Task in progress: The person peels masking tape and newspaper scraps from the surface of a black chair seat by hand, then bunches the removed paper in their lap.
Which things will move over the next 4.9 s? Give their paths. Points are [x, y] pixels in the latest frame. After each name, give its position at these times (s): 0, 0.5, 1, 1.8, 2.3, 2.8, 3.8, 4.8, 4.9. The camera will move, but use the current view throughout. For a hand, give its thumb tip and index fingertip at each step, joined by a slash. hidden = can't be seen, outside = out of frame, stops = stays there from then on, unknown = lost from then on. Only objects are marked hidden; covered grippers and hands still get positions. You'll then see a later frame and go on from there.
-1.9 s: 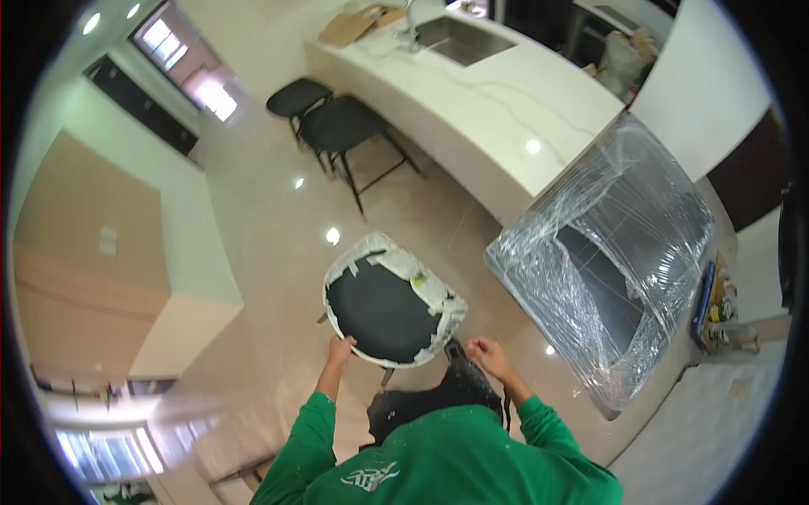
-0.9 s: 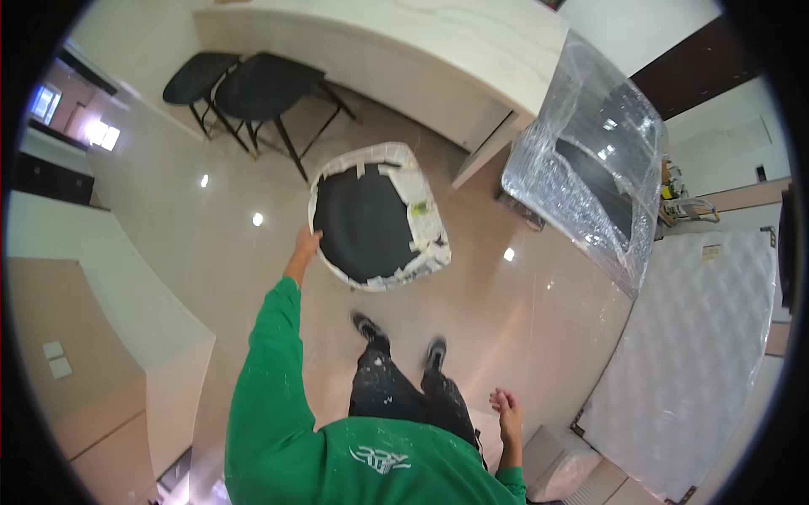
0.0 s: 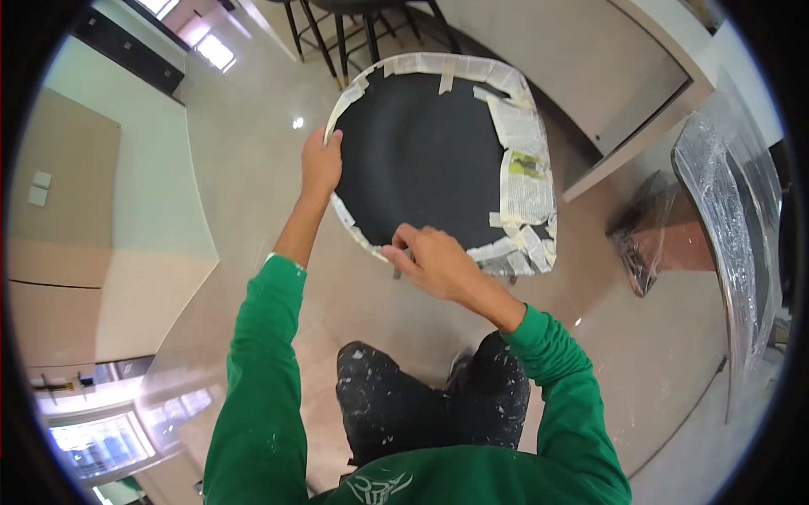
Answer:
narrow taped newspaper strip: [487, 259] [486, 233] [462, 262] [452, 248] [458, 236] [452, 228] [473, 286] [619, 338] [660, 351]
left hand: [337, 129]/[333, 133] [346, 97]/[342, 99] [342, 98]/[338, 94] [435, 222]/[393, 224] [428, 247]/[387, 255] [440, 234]/[425, 225] [432, 268]/[433, 260] [637, 314]/[650, 300] [665, 299]/[667, 285]
right hand: [389, 250]/[405, 251] [395, 248]/[419, 252] [468, 295]/[480, 267] [472, 262]/[497, 274] [475, 241]/[488, 253] [456, 232]/[460, 225] [465, 318]/[464, 314] [591, 371]/[593, 360] [618, 374]/[631, 354]

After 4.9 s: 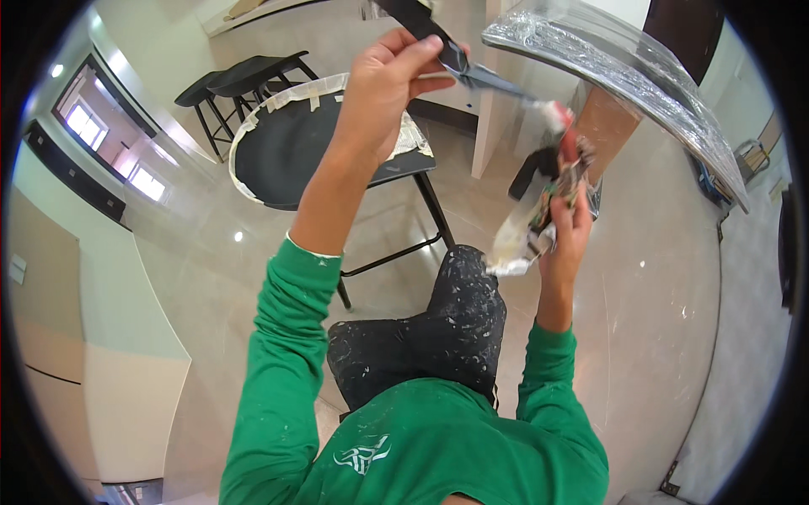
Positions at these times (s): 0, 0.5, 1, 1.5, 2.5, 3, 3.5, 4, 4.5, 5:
black bar stool: [307, 149] [307, 149] [317, 147] [318, 146] [298, 159] [291, 157] [287, 158] [309, 166] stops
narrow taped newspaper strip: [554, 126] [552, 243] [539, 300] stops
taped newspaper piece with green picture: [410, 136] [410, 136] [388, 127] [388, 128] [374, 151] [373, 168] [366, 154] [386, 146] [397, 171] [422, 167]
taped newspaper sheet with orange picture: [316, 87] [316, 87] [328, 85] [332, 83] [342, 89] [330, 91] [318, 94] [328, 92] [339, 91] [351, 90]
left hand: [435, 37]/[447, 43] [396, 189]/[376, 165] [430, 177]/[420, 171] [388, 188]/[383, 182] [276, 169]/[270, 190] [278, 171]/[273, 189] [277, 169]/[273, 186] [280, 167]/[273, 187] [266, 167]/[260, 187] [263, 171]/[256, 193]
right hand: [556, 197]/[556, 178] [551, 231]/[568, 232] [492, 221]/[497, 204] [435, 191]/[429, 165] [333, 198]/[322, 199] [328, 196]/[328, 195] [329, 196]/[322, 190] [391, 158]/[391, 158] [395, 222]/[389, 215] [430, 208]/[430, 206]

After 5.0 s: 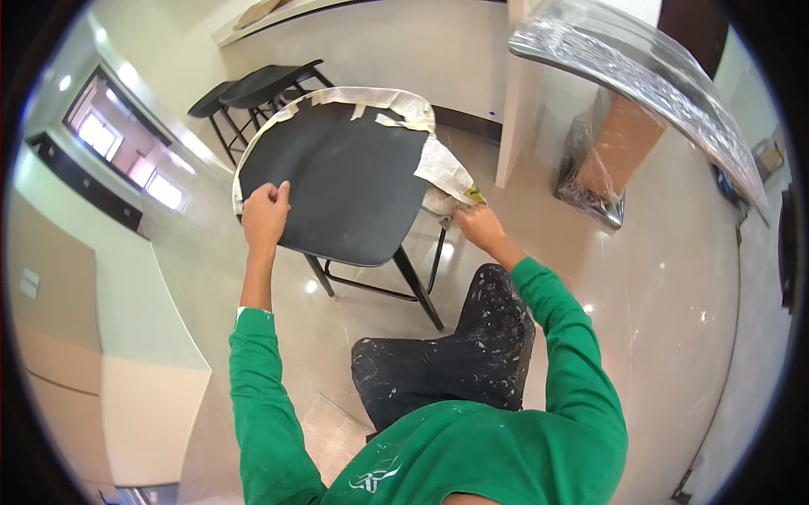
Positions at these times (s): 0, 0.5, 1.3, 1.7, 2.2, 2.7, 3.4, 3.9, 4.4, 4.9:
black bar stool: [339, 177] [349, 174] [328, 166] [316, 161] stops
taped newspaper piece with green picture: [449, 177] [443, 177] [457, 184] [446, 185] [413, 191] [416, 203] [415, 205] [407, 206] [423, 177] [420, 214]
taped newspaper sheet with orange picture: [377, 97] [400, 101] [391, 104] [387, 123] stops
left hand: [285, 183]/[278, 206] [358, 223]/[338, 215] [291, 247]/[289, 227] [262, 239]/[254, 220] [261, 238]/[253, 221] [301, 270]/[299, 268] [327, 223]/[326, 221] [399, 326]/[385, 317] [380, 214]/[378, 209] [398, 204]/[402, 207]
right hand: [459, 220]/[458, 218] [459, 222]/[468, 219] [526, 230]/[527, 237] [469, 196]/[508, 168] [406, 192]/[410, 192] [409, 188]/[412, 194] [407, 190]/[408, 195] [408, 194]/[402, 185] [422, 166]/[420, 169] [416, 217]/[410, 209]

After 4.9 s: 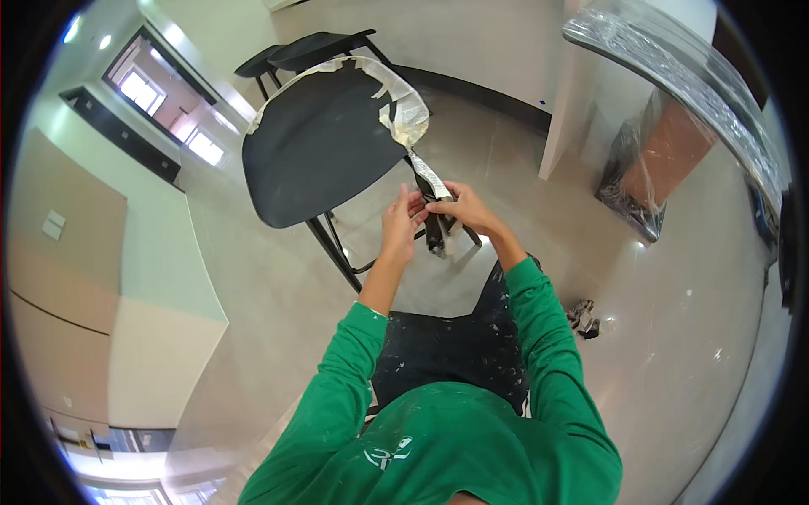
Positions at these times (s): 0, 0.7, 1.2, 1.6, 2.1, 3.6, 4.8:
left hand: [412, 189]/[418, 192] [376, 146]/[368, 144] [381, 112]/[375, 111] [380, 112]/[379, 105] [383, 110]/[379, 109] [402, 143]/[399, 145] [418, 144]/[413, 142]
right hand: [427, 205]/[426, 195] [435, 185]/[432, 183] [435, 190]/[434, 187] [429, 195]/[428, 194] [429, 194]/[426, 190] [435, 180]/[434, 169] [431, 195]/[429, 188]

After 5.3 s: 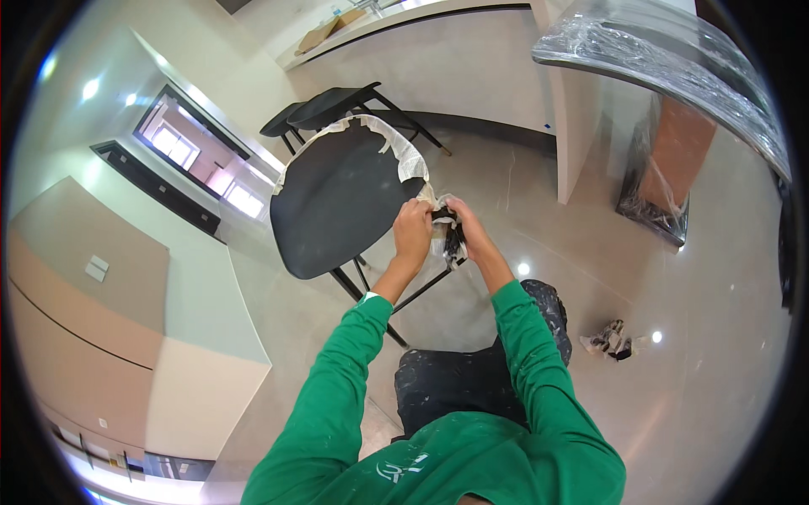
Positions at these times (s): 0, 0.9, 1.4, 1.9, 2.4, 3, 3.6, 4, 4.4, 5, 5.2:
black bar stool: [339, 196] [354, 189] [350, 199] [349, 196] [367, 192] [366, 199] [366, 199] [363, 196] [365, 196] [356, 197] [359, 186]
taped newspaper piece with green picture: [446, 227] [428, 227] [384, 315] [415, 272] [411, 291] [395, 296] [251, 255] [325, 239] [329, 243] [338, 246] [349, 236]
taped newspaper sheet with orange picture: [402, 150] [413, 153] [404, 164] [407, 163] [422, 163] [420, 165] [420, 165] [416, 164] [418, 165] [411, 167] [410, 165]
left hand: [427, 211]/[428, 209] [383, 228]/[387, 194] [379, 229]/[386, 197] [382, 228]/[388, 196] [399, 228]/[396, 208] [402, 298]/[392, 287] [240, 227]/[249, 221] [312, 215]/[316, 212] [316, 220]/[316, 215] [325, 229]/[332, 236] [333, 226]/[340, 231]
right hand: [448, 200]/[438, 200] [416, 211]/[422, 208] [384, 306]/[387, 297] [408, 246]/[403, 251] [411, 262]/[406, 267] [404, 295]/[388, 274] [439, 232]/[427, 227] [401, 207]/[394, 212] [408, 202]/[403, 206] [445, 134]/[434, 139] [410, 145]/[409, 150]

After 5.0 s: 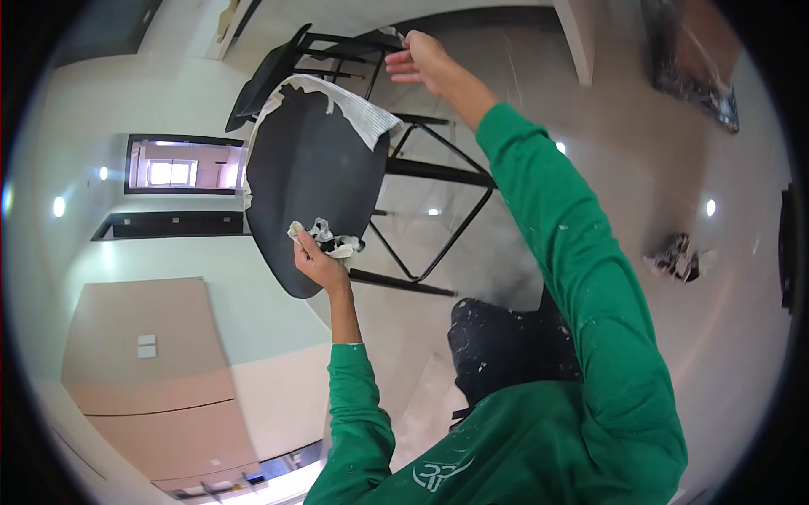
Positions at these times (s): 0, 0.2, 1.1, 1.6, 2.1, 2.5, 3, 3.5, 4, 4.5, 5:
black bar stool: [313, 183] [311, 168] [326, 153] [331, 134] [339, 130] [332, 135] [337, 149] [346, 149] [345, 185] [328, 138] [335, 136]
taped newspaper piece with green picture: [326, 240] [332, 225] [316, 216] [307, 197] [297, 172] [308, 177] [306, 179] [310, 204] [303, 184] [299, 172] [287, 159]
taped newspaper sheet with orange picture: [363, 116] [373, 103] [400, 166] [393, 162] [419, 134] [442, 135] [502, 127] [514, 160] [218, 252] [283, 163] [280, 177]
left hand: [300, 230]/[316, 229] [308, 224]/[321, 221] [301, 208]/[305, 207] [294, 188]/[294, 188] [267, 166]/[286, 155] [285, 159]/[300, 148] [267, 175]/[300, 157] [290, 202]/[294, 170] [294, 78]/[279, 72] [271, 157]/[280, 145] [269, 148]/[294, 130]
right hand: [404, 43]/[395, 54] [357, 80]/[362, 85] [388, 181]/[395, 168] [421, 146]/[430, 137] [466, 145]/[472, 145] [520, 147]/[516, 149] [649, 140]/[625, 127] [665, 242]/[657, 216] [191, 392]/[203, 367] [477, 226]/[459, 223] [393, 171]/[396, 180]

